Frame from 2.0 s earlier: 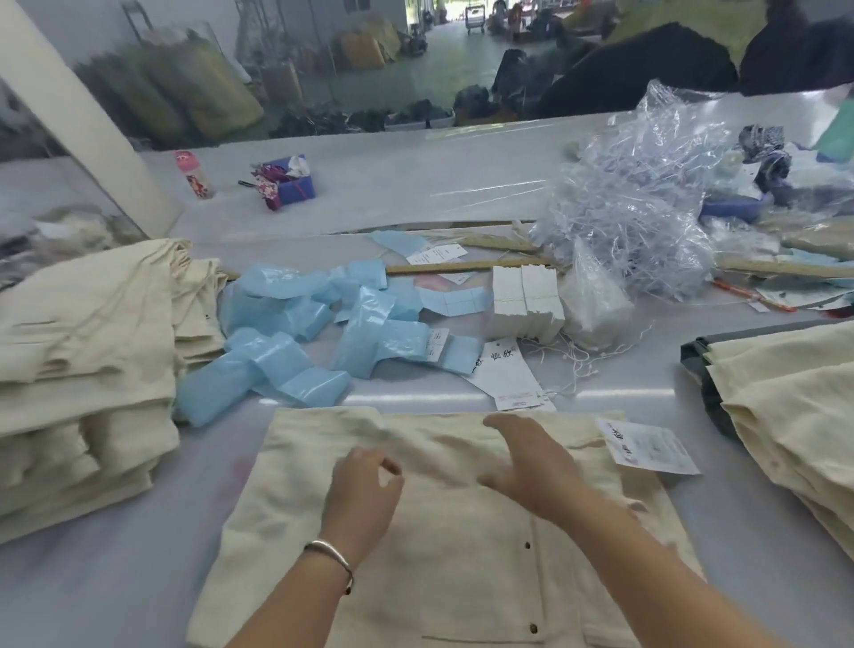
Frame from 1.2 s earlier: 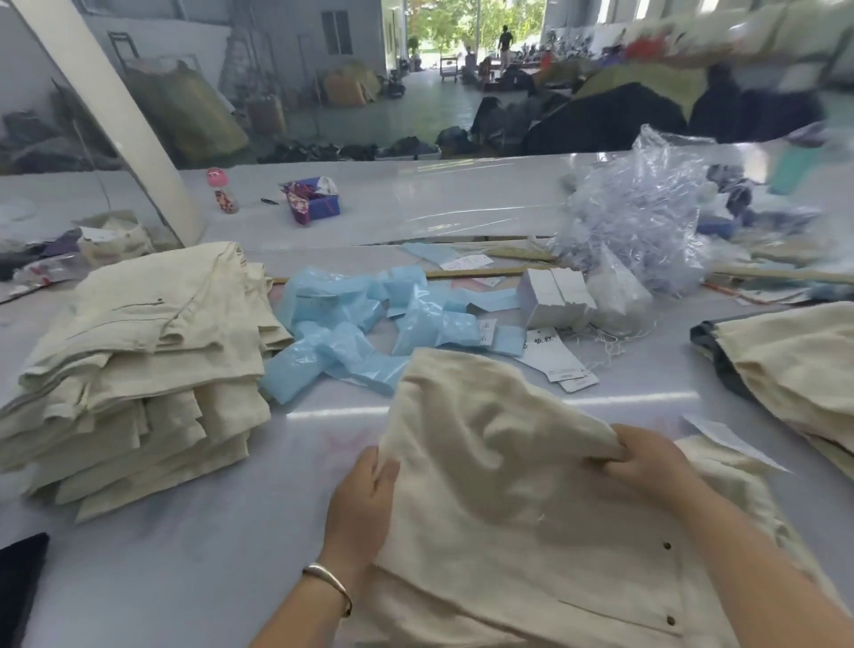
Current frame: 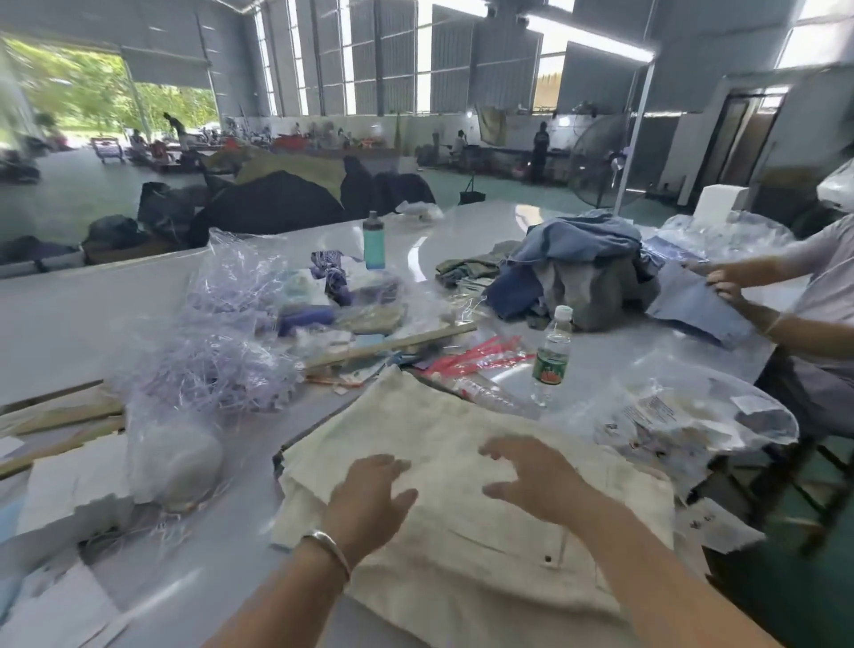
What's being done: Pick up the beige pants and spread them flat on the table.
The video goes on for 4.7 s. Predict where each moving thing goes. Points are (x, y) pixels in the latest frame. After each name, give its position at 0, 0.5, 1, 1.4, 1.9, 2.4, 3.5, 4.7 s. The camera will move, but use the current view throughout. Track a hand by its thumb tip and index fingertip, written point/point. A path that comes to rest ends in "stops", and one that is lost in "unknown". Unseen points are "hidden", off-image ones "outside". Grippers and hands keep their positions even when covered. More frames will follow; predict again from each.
left hand: (413, 480)/(408, 452) (327, 552)/(334, 529) unknown
right hand: (481, 481)/(478, 443) (403, 507)/(407, 511) outside unknown

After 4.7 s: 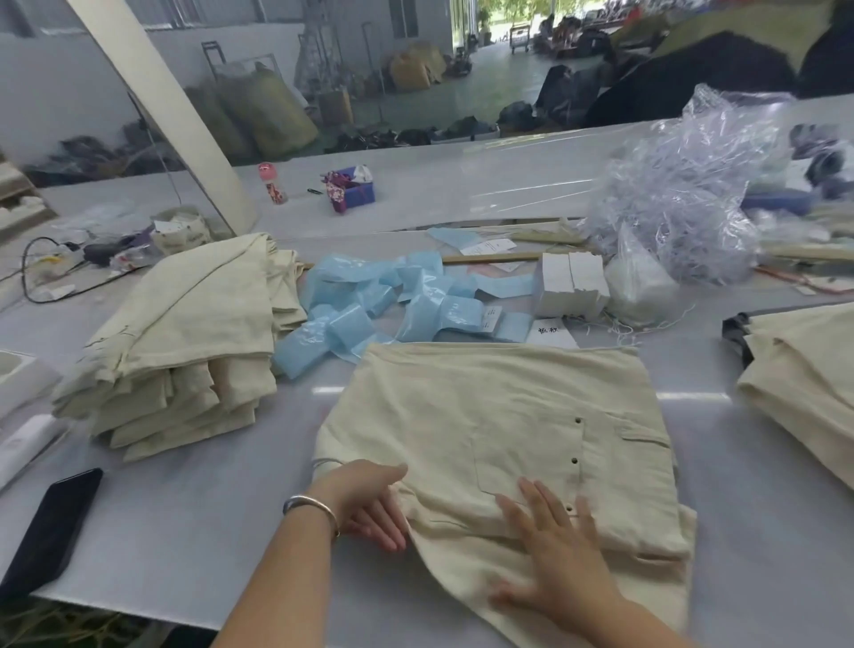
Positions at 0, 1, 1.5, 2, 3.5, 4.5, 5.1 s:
beige pants: (507, 454) (481, 463) (454, 463) (438, 469) (485, 443) stops
empty blue backing strip: (324, 337) (324, 337) (324, 337) (324, 337) (324, 337) (302, 287) (327, 323)
left hand: (403, 465)/(401, 528) (475, 486)/(472, 486) (560, 442)/(558, 439) (564, 461)/(569, 470) (412, 441)/(428, 433) (312, 332)/(311, 330) (310, 360)/(315, 337)
right hand: (489, 591)/(496, 487) (630, 459)/(652, 458) (576, 499)/(562, 484) (593, 498)/(581, 459) (435, 413)/(427, 403) (342, 264)/(339, 262) (356, 332)/(351, 311)

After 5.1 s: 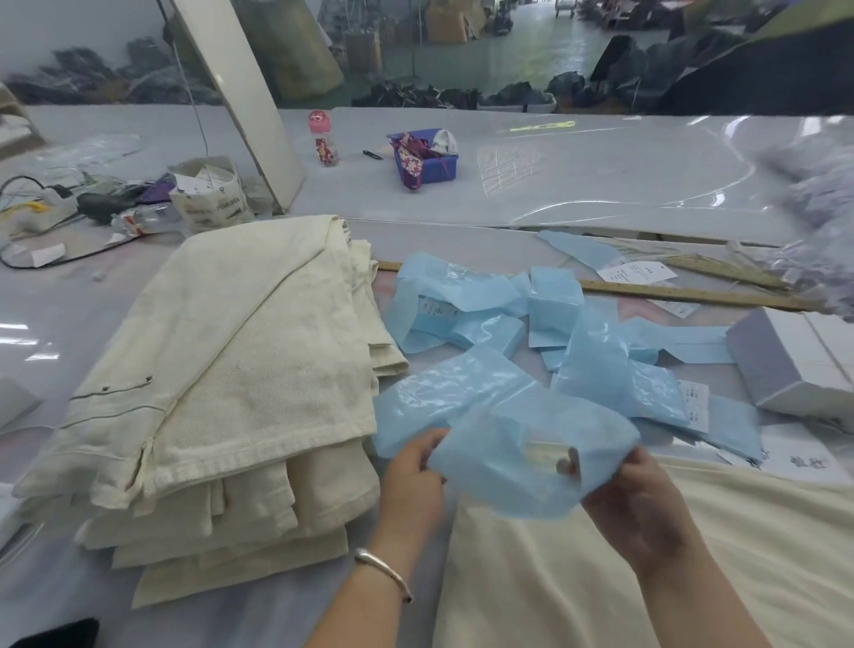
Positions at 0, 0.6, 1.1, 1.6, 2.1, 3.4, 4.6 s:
empty blue backing strip: (514, 434) (537, 498) (543, 550) (555, 446) (478, 426) (401, 330) (386, 355)
blue backing strip with stickers: (460, 305) (460, 305) (460, 305) (460, 305) (460, 305) (504, 342) (463, 356)
left hand: (450, 467)/(469, 436) (524, 523)/(526, 504) outside/(582, 555) (560, 500)/(557, 464) (447, 408)/(448, 390) (455, 371)/(444, 346) (419, 316)/(428, 312)
right hand: (579, 467)/(570, 427) (595, 566)/(560, 507) (538, 558)/(523, 479) (606, 369)/(618, 332) (541, 342)/(534, 327) (544, 358)/(547, 342) (469, 390)/(502, 321)

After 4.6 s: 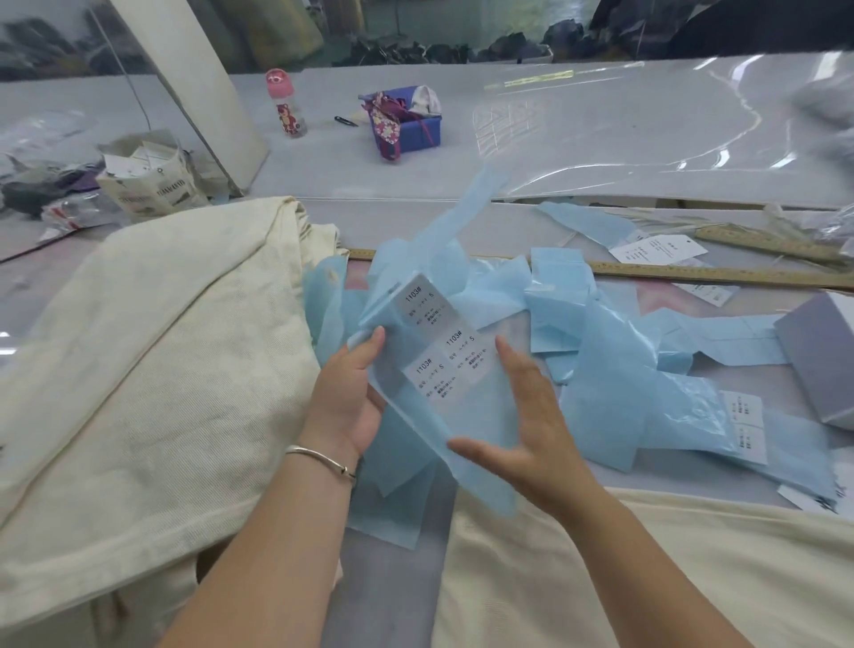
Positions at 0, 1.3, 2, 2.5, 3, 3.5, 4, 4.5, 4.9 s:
blue backing strip with stickers: (447, 374) (462, 407) (476, 423) (469, 377) (485, 361) stops
small white sticker label: (434, 374) (452, 393) (469, 406) (556, 476) (719, 590) outside outside outside outside
left hand: (386, 330)/(399, 321) (455, 353)/(463, 365) (471, 358)/(478, 371) (446, 363)/(416, 350) (712, 551)/(691, 537) outside outside outside outside
right hand: (451, 436)/(495, 335) (469, 376)/(474, 366) (489, 386)/(483, 385) (582, 464)/(589, 462) (746, 563)/(762, 566) outside outside outside outside

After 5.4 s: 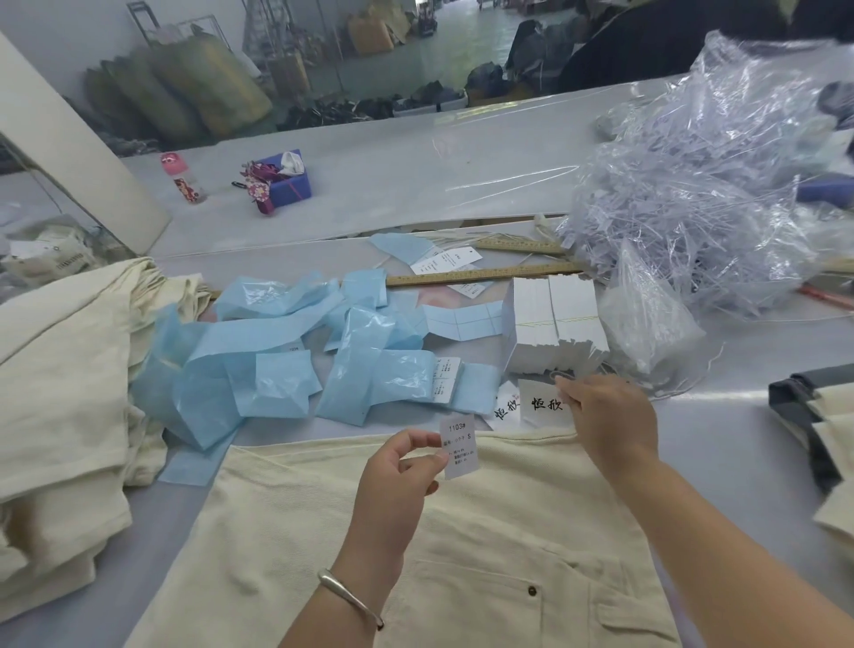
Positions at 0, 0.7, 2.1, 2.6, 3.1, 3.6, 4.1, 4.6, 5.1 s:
small white sticker label: (459, 445) (410, 496) outside outside outside (451, 641) (513, 548) (488, 501) (488, 486)
white hang tag: (544, 404) (508, 472) (368, 644) (362, 630) (365, 646) (462, 627) (513, 545) (485, 505) (488, 480)
left hand: (444, 450)/(448, 442) (403, 492)/(398, 487) outside outside/(319, 627) outside/(293, 530) outside (519, 522)/(522, 550) (497, 470)/(503, 485) (491, 475)/(496, 459)
right hand: (571, 392)/(564, 388) (521, 472)/(521, 418) outside/(376, 578) outside/(365, 579) outside/(386, 594) (468, 595)/(503, 540) (561, 499)/(557, 494) (581, 409)/(596, 420) (597, 393)/(604, 394)

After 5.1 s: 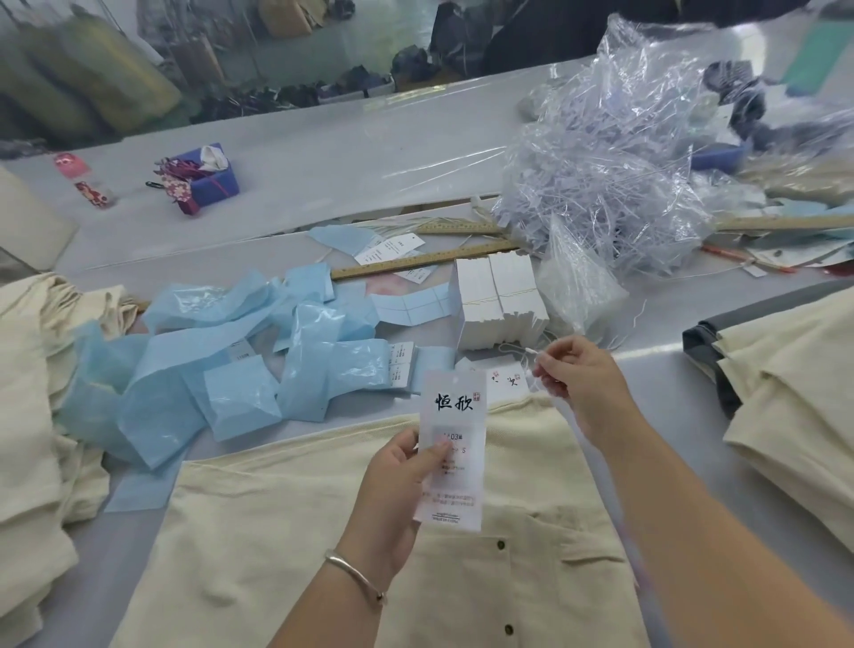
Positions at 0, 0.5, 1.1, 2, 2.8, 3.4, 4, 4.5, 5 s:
small white sticker label: (451, 454) (422, 499) outside outside outside outside outside outside hidden
white hang tag: (451, 450) (423, 495) outside outside outside outside outside outside outside
thin white tag string: (531, 353) (506, 518) hidden hidden outside outside outside (629, 620) (840, 492)
left hand: (453, 444)/(456, 429) (409, 486)/(438, 475) outside/(367, 643) outside outside outside outside (588, 590)/(610, 599) (579, 567)/(578, 536)
right hand: (541, 357)/(547, 356) (474, 520)/(497, 518) outside/(301, 641) outside/(260, 604) outside outside outside (651, 620)/outside (737, 470)/(733, 468)

